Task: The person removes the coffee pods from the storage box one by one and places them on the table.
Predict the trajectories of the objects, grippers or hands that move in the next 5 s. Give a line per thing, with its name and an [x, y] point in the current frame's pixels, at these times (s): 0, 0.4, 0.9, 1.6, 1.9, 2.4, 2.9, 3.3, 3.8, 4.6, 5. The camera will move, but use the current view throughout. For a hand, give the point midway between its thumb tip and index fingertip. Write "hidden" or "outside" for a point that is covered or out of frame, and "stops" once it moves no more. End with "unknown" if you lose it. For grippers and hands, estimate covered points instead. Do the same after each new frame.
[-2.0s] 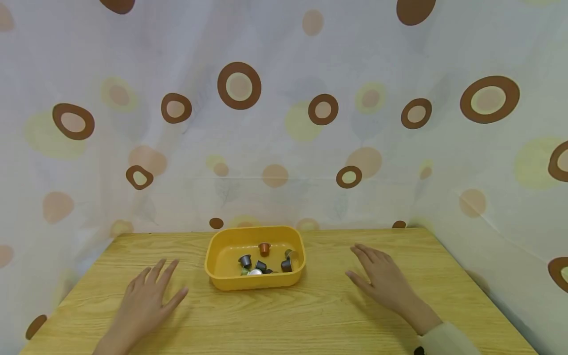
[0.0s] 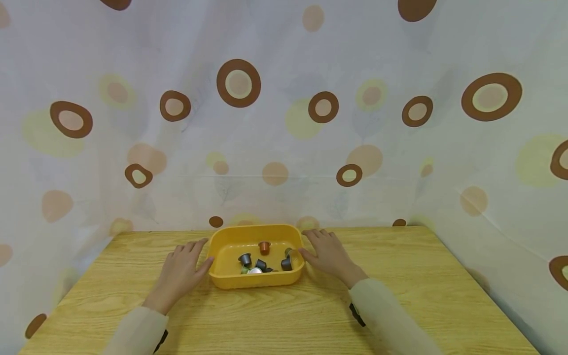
yellow plastic storage box: [256, 256] [256, 256] [256, 256] [256, 257] [258, 259] [262, 262] [269, 266] [275, 271] [279, 276] [284, 279] [283, 279]
copper-orange coffee pod: [264, 248] [264, 248] [264, 248] [265, 249] [267, 250] [269, 252] [276, 256] [282, 261] [285, 265] [291, 268] [290, 269]
olive-gold coffee pod: [289, 251] [289, 251] [289, 251] [290, 252] [292, 255] [295, 258] [302, 262] [309, 267] [314, 272] [318, 275] [318, 275]
dark gray coffee pod: [287, 264] [287, 264] [287, 264] [287, 265] [289, 266] [293, 270] [301, 276] [307, 281] [312, 285] [317, 290] [317, 290]
left hand: [220, 247] [220, 246] [221, 247] [221, 248] [223, 251] [227, 254] [232, 258] [237, 262] [241, 267] stops
right hand: [306, 239] [305, 240] [304, 241] [305, 242] [307, 244] [311, 247] [318, 251] [325, 256] [330, 260] [335, 264] [335, 263]

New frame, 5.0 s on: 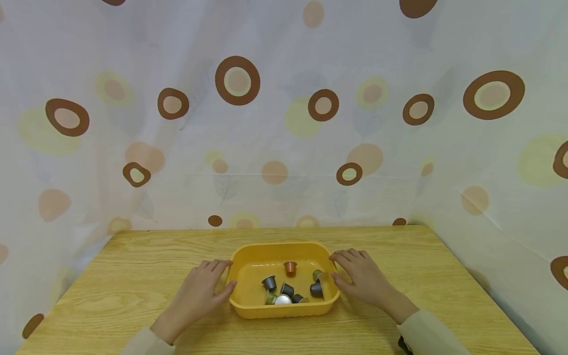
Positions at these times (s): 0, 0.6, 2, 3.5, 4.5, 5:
right hand: [335, 263] [326, 251] [295, 259] [295, 269] stops

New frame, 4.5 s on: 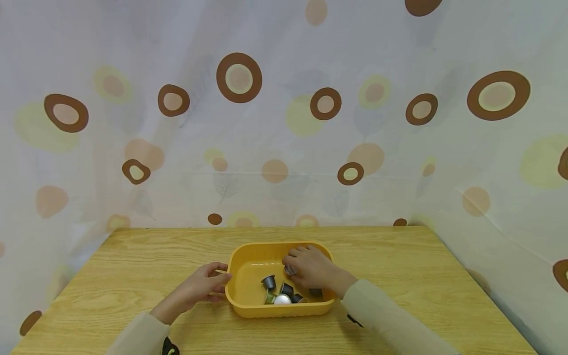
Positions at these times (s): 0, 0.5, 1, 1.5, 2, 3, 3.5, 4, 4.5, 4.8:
copper-orange coffee pod: [291, 270] [291, 271] [292, 266] [299, 255] [314, 245] [354, 252] [354, 261] stops
right hand: [294, 268] [293, 268] [294, 264] [299, 254] [314, 245] [351, 250] [352, 259] [352, 261] [353, 260] [351, 255]

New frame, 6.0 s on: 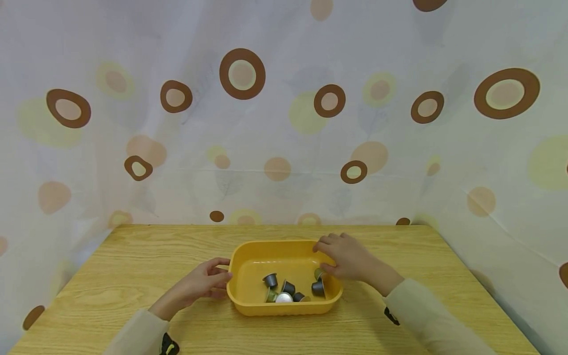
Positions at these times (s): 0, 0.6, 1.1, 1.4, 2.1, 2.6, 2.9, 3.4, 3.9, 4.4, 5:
olive-gold coffee pod: [319, 274] [319, 274] [319, 274] [319, 275] [319, 274] [319, 272] [319, 272] [319, 270] [319, 269] [322, 260] [333, 249]
right hand: [321, 256] [321, 267] [322, 271] [323, 272] [321, 270] [321, 270] [322, 270] [322, 268] [321, 266] [322, 260] [330, 248]

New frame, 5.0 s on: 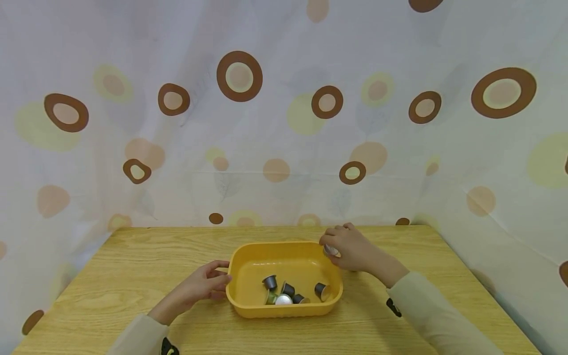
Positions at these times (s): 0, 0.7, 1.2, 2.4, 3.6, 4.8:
olive-gold coffee pod: [332, 250] [351, 258] [354, 271] [355, 279] [352, 278] hidden
right hand: [329, 249] [347, 256] [352, 268] [352, 277] [345, 263] [324, 274]

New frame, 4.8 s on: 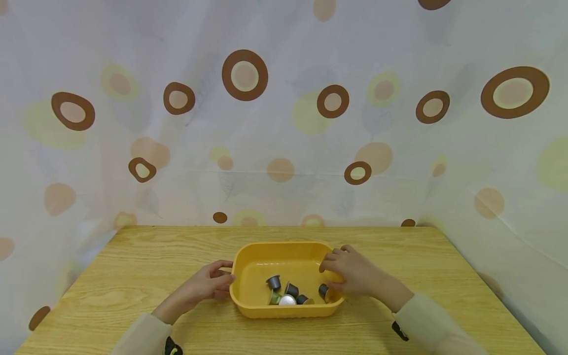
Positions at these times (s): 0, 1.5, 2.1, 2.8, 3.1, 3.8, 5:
dark gray coffee pod: [326, 292] [326, 288] [324, 285] [325, 285] [324, 284] [322, 280] [331, 259]
right hand: [328, 275] [327, 281] [323, 281] [326, 282] [328, 281] [326, 278] [330, 259]

